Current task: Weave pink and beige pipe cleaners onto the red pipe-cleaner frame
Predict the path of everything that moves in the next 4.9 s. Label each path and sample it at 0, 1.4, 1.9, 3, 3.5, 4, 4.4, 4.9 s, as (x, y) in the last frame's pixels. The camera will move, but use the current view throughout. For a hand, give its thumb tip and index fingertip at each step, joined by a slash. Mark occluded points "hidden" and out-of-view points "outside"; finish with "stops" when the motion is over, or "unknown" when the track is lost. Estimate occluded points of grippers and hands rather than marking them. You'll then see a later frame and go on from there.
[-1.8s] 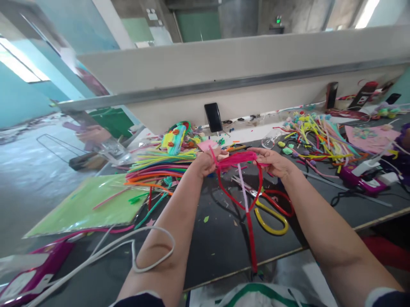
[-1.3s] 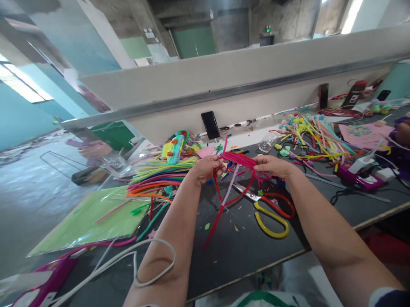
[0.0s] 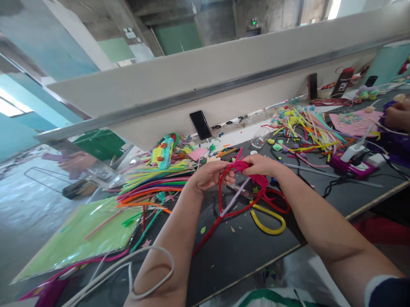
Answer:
red pipe-cleaner frame with pink weave: (240, 191) (235, 193) (234, 196) stops
left hand: (228, 166)/(232, 167) (224, 162)/(227, 168) (232, 163)/(231, 163) (236, 170)/(231, 169) (235, 167)/(231, 169) (234, 166)/(230, 168) stops
right hand: (245, 174)/(242, 173) (240, 174)/(236, 171) (239, 178)/(239, 176) (237, 175)/(238, 177) (236, 174)/(236, 175) (236, 173)/(236, 173) stops

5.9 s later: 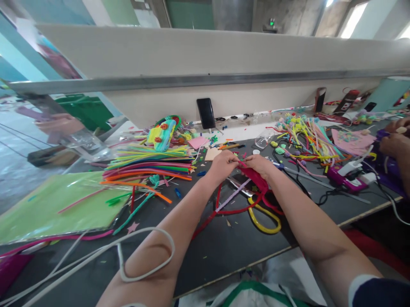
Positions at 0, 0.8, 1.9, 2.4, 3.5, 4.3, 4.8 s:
red pipe-cleaner frame with pink weave: (237, 191) (237, 193) (238, 194) (243, 202) (236, 211) (232, 214) (229, 215)
left hand: (238, 163)/(240, 165) (241, 161)/(245, 161) (236, 174)/(236, 175) (246, 186)/(260, 179) (225, 174)/(223, 180) (221, 179)/(226, 176) (223, 178)/(223, 178)
right hand: (238, 166)/(239, 166) (238, 166)/(241, 165) (244, 162)/(241, 163) (245, 168)/(241, 168) (235, 180)/(236, 183) (230, 181)/(232, 186) (231, 181)/(233, 185)

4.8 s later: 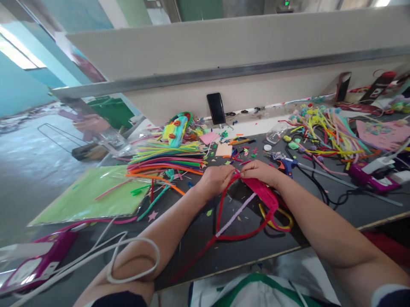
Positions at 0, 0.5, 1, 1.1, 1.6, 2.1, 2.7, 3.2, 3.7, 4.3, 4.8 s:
red pipe-cleaner frame with pink weave: (240, 211) (240, 209) (242, 214) (241, 214) (239, 200) (226, 186) (229, 191) (234, 192) (237, 191) (234, 189) (240, 192)
left hand: (233, 174)/(234, 174) (234, 177)/(237, 179) (239, 181)/(240, 182) (239, 182)/(239, 184) (230, 171)/(228, 175) (215, 155)/(212, 163) (214, 156)/(215, 163) (217, 163)/(214, 170) (219, 166)/(214, 173) (215, 164)/(209, 169) (217, 171)/(210, 175)
right hand: (241, 177)/(244, 181) (242, 177)/(244, 180) (242, 181)/(244, 185) (242, 182)/(243, 185) (243, 161)/(239, 172) (246, 164)/(244, 161) (246, 165)/(242, 161) (248, 165)/(245, 160) (249, 162)/(245, 158) (247, 163)/(248, 165) (248, 164)/(251, 165)

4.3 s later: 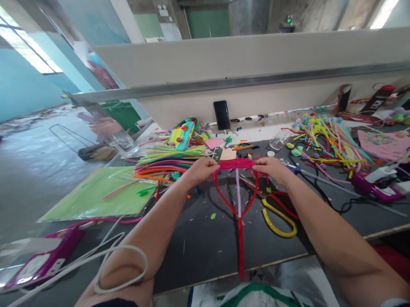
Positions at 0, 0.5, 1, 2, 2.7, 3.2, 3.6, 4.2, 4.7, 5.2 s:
left hand: (221, 167)/(215, 172) (223, 175)/(215, 178) (223, 180)/(217, 181) (213, 174)/(218, 168) (216, 179)/(223, 176) (215, 180)/(222, 176) (194, 170)/(199, 167) (189, 170)/(193, 163) (187, 177)/(193, 174) (192, 177)/(194, 176)
right hand: (252, 167)/(252, 169) (252, 168)/(255, 169) (252, 168)/(255, 172) (265, 156)/(262, 149) (265, 158)/(261, 151) (304, 140)/(308, 133) (326, 146)/(330, 148) (302, 143)/(303, 138) (295, 145)/(295, 140) (292, 146)/(292, 141)

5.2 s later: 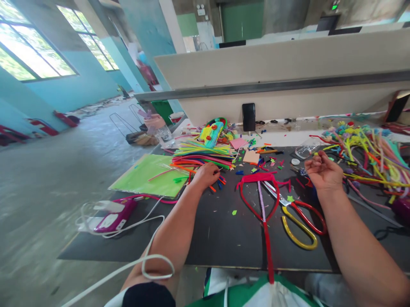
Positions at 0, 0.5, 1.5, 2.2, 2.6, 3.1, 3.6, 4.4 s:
pink pipe cleaner: hidden hidden (214, 163) (245, 165) (258, 167) (264, 172) (249, 178) (257, 182)
left hand: (218, 173)/(220, 173) (217, 175)/(219, 175) (226, 174)/(228, 175) (225, 171)/(226, 171) (228, 174)/(231, 171) (247, 183)/(255, 173) (232, 177)/(233, 179) (245, 189)/(245, 190)
right hand: (323, 158)/(323, 153) (321, 158)/(321, 154) (230, 172)/(229, 170) (273, 166)/(265, 155) (299, 165)/(298, 157) (289, 170)/(288, 163) (272, 176)/(269, 171) (271, 176)/(269, 171)

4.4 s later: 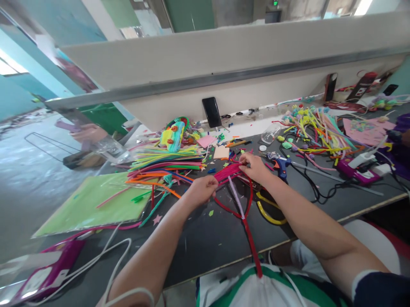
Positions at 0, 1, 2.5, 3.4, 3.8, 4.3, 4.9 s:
pink pipe cleaner: (227, 177) (224, 183) (232, 177) (235, 176) (237, 176) (243, 170) (240, 172)
left hand: (217, 187)/(218, 188) (219, 188)/(221, 190) (213, 184)/(208, 193) (212, 193)/(211, 188) (219, 178)/(219, 175) (242, 164)/(242, 166) (223, 161)/(227, 157)
right hand: (241, 167)/(238, 163) (233, 179)/(230, 180) (252, 155)/(250, 155) (255, 151)/(251, 152) (253, 153)/(250, 151) (245, 161)/(240, 159) (248, 159)/(244, 159)

